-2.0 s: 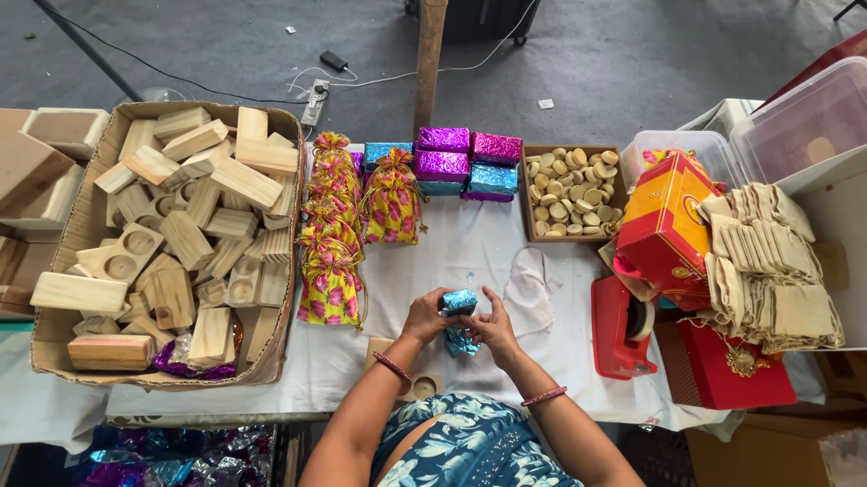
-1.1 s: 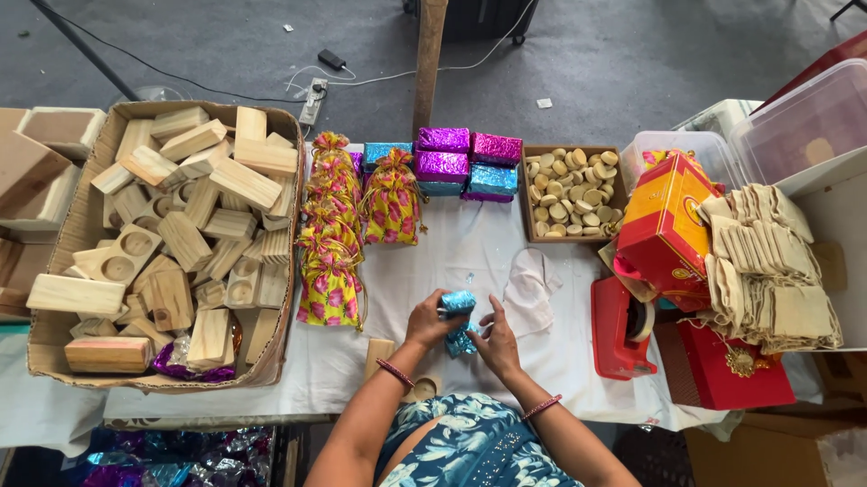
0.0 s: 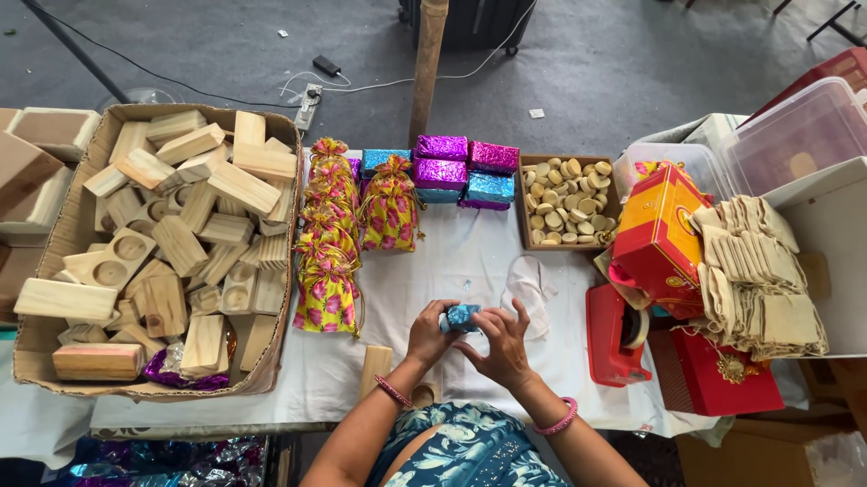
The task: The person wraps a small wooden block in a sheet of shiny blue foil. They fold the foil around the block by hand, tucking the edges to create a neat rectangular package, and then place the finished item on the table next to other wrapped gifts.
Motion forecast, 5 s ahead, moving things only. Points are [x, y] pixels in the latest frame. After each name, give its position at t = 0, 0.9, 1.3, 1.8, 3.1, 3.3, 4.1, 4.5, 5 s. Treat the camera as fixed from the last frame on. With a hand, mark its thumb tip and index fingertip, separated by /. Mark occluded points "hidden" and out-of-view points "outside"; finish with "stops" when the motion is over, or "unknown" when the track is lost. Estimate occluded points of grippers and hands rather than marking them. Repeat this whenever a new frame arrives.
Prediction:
blue foil-wrapped block: [461, 319] [469, 325] [470, 318] [469, 314] [469, 317] [466, 321] [463, 327] [463, 331] [458, 344]
left hand: [463, 330]/[457, 305] [475, 336]/[466, 311] [471, 329]/[468, 309] [466, 324]/[467, 305] [462, 317]/[459, 313] [463, 317]/[455, 307] [458, 321]/[471, 311] [461, 334]/[473, 317] [452, 321]/[460, 312]
right hand: [457, 345]/[475, 315] [470, 331]/[487, 281] [481, 328]/[481, 282] [474, 321]/[479, 287] [461, 310]/[470, 278] [463, 310]/[464, 279] [472, 331]/[466, 305] [477, 331]/[466, 306] [471, 328]/[476, 296]

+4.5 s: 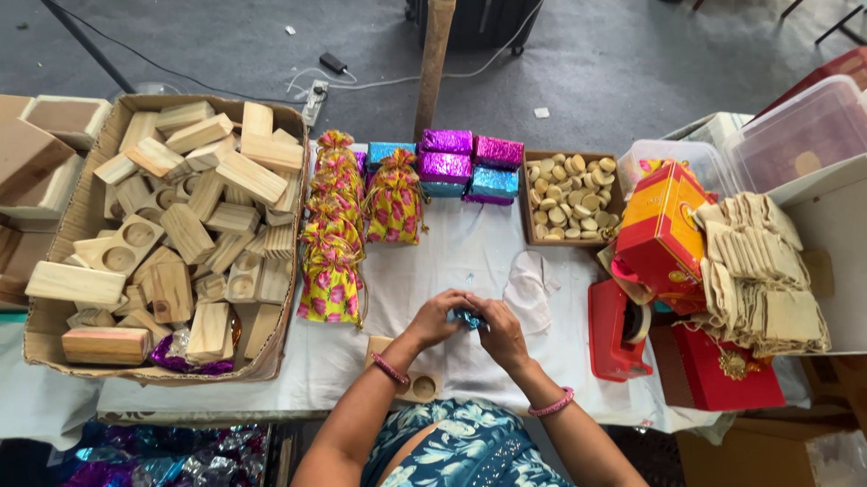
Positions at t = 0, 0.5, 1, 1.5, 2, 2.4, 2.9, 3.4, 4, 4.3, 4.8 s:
blue foil-wrapped block: [466, 321] [461, 334] [455, 330] [452, 332] [453, 329] [451, 327] [448, 328] [448, 333] stops
left hand: [463, 323]/[475, 307] [455, 311]/[463, 302] [444, 310]/[451, 304] [447, 308]/[450, 298] [443, 289]/[445, 289] [443, 288]/[444, 290] [439, 292]/[439, 292] [439, 297]/[439, 295] [437, 306]/[435, 303] [441, 317]/[439, 303] [439, 314]/[453, 298]
right hand: [480, 321]/[469, 295] [473, 317]/[479, 286] [447, 354]/[469, 299] [451, 348]/[469, 288] [453, 327]/[486, 278] [445, 326]/[470, 276] [443, 325]/[467, 272] [445, 331]/[449, 279] [441, 331]/[466, 274] [442, 329]/[471, 276] [442, 329]/[475, 278]

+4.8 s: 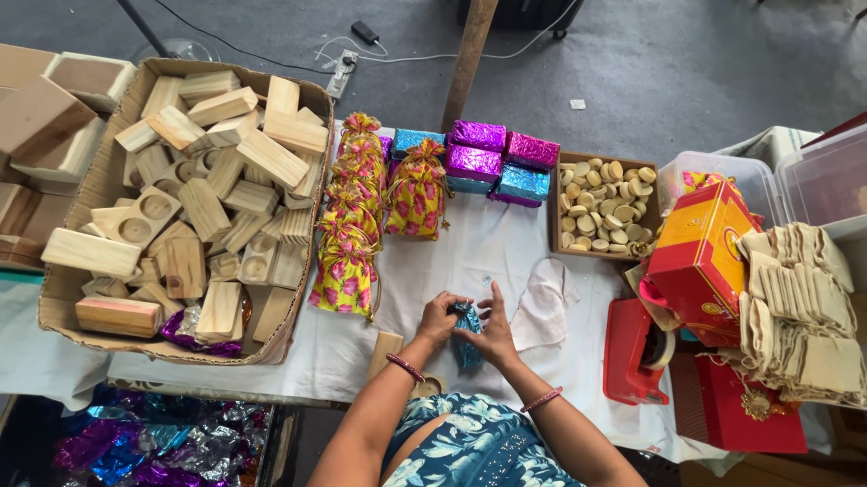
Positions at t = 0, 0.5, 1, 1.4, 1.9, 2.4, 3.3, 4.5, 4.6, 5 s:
blue foil-wrapped block: [467, 337] [470, 332] [472, 337] [474, 338] [484, 328] [487, 323] [482, 324] [480, 330] [480, 334] [498, 311]
left hand: [455, 313]/[471, 299] [462, 313]/[467, 294] [463, 316]/[463, 308] [463, 322]/[470, 311] [479, 332]/[481, 312] [483, 328]/[485, 309] [477, 330]/[480, 311] [469, 328]/[481, 320] [470, 332]/[484, 317] [486, 318]/[481, 283]
right hand: [457, 330]/[496, 281] [468, 326]/[498, 278] [482, 315]/[474, 288] [483, 327]/[477, 307] [629, 357]/[642, 343] [676, 366]/[669, 359] [543, 357]/[540, 352] [468, 361]/[505, 310] [465, 366]/[502, 314] [530, 301]/[511, 306]

